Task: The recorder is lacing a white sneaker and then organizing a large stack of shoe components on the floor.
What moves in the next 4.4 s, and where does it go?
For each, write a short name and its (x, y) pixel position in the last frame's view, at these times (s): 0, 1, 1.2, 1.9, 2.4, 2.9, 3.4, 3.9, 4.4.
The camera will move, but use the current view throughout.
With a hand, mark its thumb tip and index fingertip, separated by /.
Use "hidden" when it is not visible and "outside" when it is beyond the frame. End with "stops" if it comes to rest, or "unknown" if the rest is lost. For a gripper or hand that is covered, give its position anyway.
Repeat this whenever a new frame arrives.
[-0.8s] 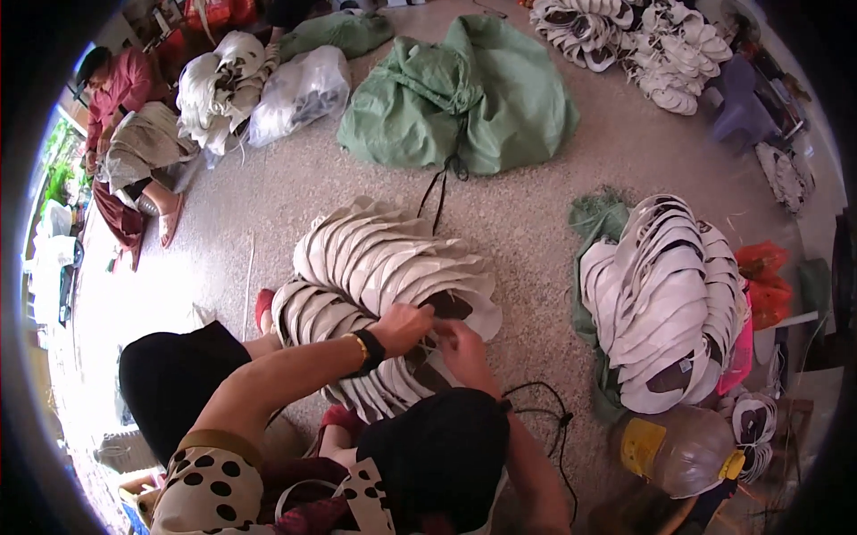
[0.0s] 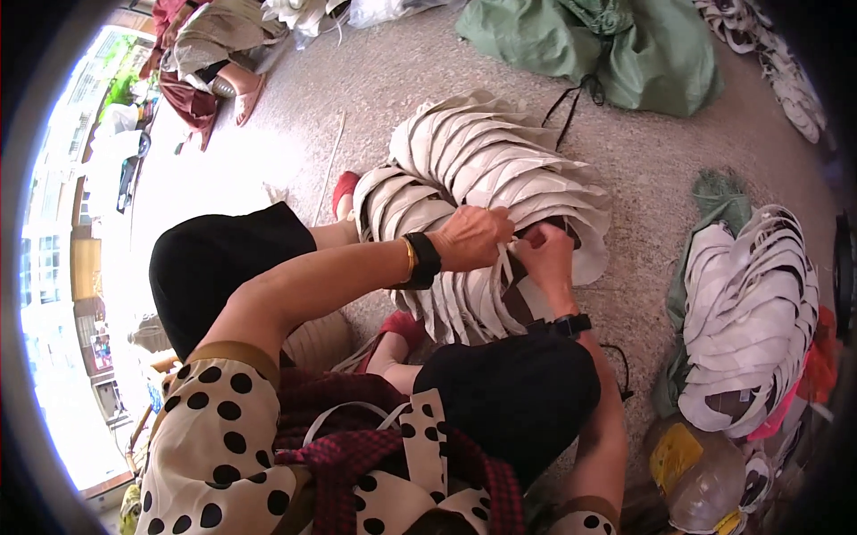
tied bundle of white shoe uppers: (471, 217) (634, 166) (815, 253) (785, 315) (790, 313) (807, 339) (789, 339) (790, 346) (790, 346)
left hand: (498, 242)/(498, 234) (428, 135)/(435, 98) (483, 123)/(500, 91) (465, 235)/(472, 222) (469, 236)/(472, 224) (451, 285)/(458, 272) (463, 306)/(471, 287) (483, 282)/(491, 269) (499, 274)/(502, 262)
right hand: (523, 240)/(529, 241) (694, 173)/(674, 160) unknown

